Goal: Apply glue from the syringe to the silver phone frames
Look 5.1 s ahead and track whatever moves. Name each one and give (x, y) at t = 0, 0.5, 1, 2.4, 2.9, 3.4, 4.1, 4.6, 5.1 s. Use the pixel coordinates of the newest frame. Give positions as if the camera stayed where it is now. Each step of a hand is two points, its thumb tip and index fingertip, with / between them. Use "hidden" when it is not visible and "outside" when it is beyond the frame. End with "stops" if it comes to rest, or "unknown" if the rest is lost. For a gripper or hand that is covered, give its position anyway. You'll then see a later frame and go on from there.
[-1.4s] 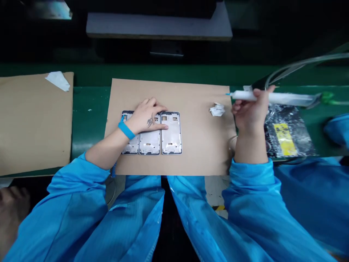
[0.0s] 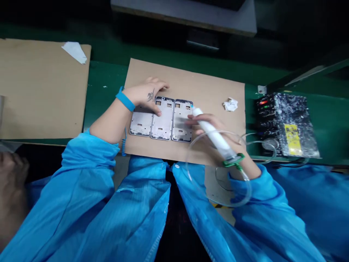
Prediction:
white glue syringe with tube: (223, 104) (175, 77) (209, 64) (188, 104) (314, 38) (215, 108) (245, 91) (200, 97) (196, 96)
silver phone frame: (162, 119) (163, 57) (231, 29) stops
silver phone frame: (203, 39) (203, 39) (211, 37) (168, 108) (150, 126) (163, 119) (172, 112) (171, 103) (170, 107)
left hand: (165, 117)/(167, 88) (161, 84)/(145, 61) (160, 86)/(148, 72) (137, 107)/(138, 94) (140, 105)/(146, 92) (166, 118)/(166, 99) (166, 102)/(163, 87) unknown

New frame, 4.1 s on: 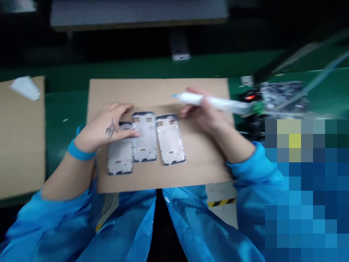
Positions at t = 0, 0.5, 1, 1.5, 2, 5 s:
white glue syringe with tube: (215, 103) (173, 112) (168, 112) (176, 103) (175, 97) (212, 112)
silver phone frame: (145, 137) (140, 129) (140, 134) (140, 138) (140, 136) (133, 147)
right hand: (200, 94)/(181, 92) (158, 113)/(154, 100) (151, 114)/(145, 100) (160, 98)/(150, 97) (157, 93)/(151, 93) (178, 106)/(177, 106)

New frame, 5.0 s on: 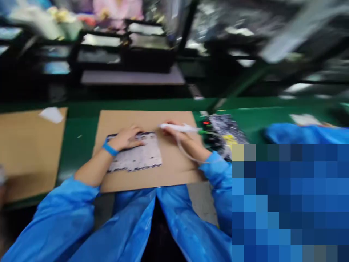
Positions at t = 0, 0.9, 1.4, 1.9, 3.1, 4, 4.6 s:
white glue syringe with tube: (182, 129) (172, 133) (168, 137) (168, 137) (165, 137) stops
right hand: (162, 124)/(162, 126) (153, 137)/(154, 135) (151, 141)/(153, 137) (151, 141)/(151, 137) (151, 143)/(151, 138) (153, 142)/(154, 138) (152, 143)/(154, 137)

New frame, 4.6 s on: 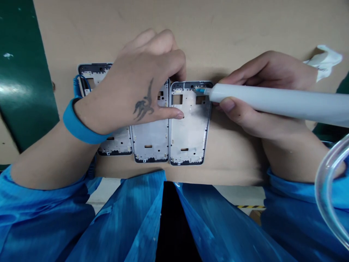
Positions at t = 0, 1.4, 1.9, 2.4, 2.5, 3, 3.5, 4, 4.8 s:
white glue syringe with tube: (286, 104) (267, 105) (282, 101) (312, 148) (278, 138) outside (304, 120) (287, 117) (291, 117)
silver phone frame: (190, 123) (190, 123) (190, 123) (190, 123) (191, 122) outside hidden hidden hidden
silver phone frame: (151, 124) (151, 124) (151, 124) (151, 124) (146, 126) (164, 117) (174, 130) stops
left hand: (191, 119)/(182, 88) (188, 118)/(182, 88) (188, 119)/(181, 88) (180, 113)/(176, 69) (163, 114)/(160, 67) (166, 103)/(170, 60) (171, 119)/(166, 86) (178, 119)/(166, 94) (177, 118)/(166, 95)
right hand: (207, 111)/(222, 88) (204, 109)/(213, 89) (208, 108)/(220, 86) (183, 113)/(193, 53) (193, 106)/(203, 42) unknown

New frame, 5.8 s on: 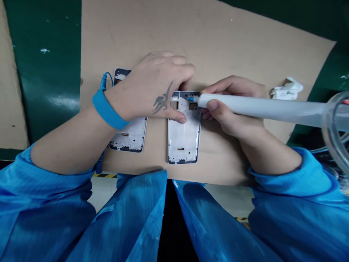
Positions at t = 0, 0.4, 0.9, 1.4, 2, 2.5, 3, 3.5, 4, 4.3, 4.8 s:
white glue syringe with tube: (273, 110) (270, 108) (268, 108) (264, 107) (260, 109) (298, 44) (323, 1) (293, 65) (265, 128) (216, 117) (279, 84)
silver phone frame: (184, 128) (184, 127) (184, 127) (185, 127) (185, 126) (257, 41) outside (273, 37) (209, 120) (187, 113) (186, 125)
left hand: (188, 118)/(181, 97) (189, 118)/(182, 97) (188, 120)/(184, 97) (189, 119)/(183, 96) (192, 122)/(185, 97) (190, 107)/(179, 74) (170, 116)/(161, 79) (167, 113)/(161, 81) (147, 113)/(145, 81) (149, 110)/(150, 77) (179, 119)/(178, 84)

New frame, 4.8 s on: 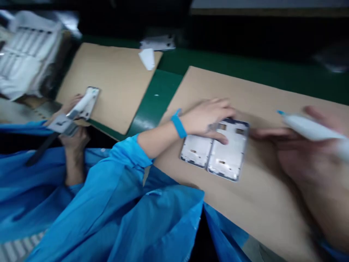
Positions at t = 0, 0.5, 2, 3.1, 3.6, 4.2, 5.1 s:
white glue syringe with tube: (319, 132) (286, 141) (308, 152) (318, 154) (320, 153) (325, 151) (322, 149)
left hand: (223, 142)/(228, 118) (225, 146)/(226, 125) (235, 145)/(227, 124) (236, 145)/(227, 124) (236, 144)/(227, 122) (228, 144)/(226, 122) (235, 144)/(229, 123)
right hand: (305, 143)/(291, 113) (268, 138)/(261, 127) (238, 134)/(245, 125) (243, 134)/(247, 128) (244, 133)/(248, 129) (246, 132)/(251, 128) (248, 128)/(253, 125)

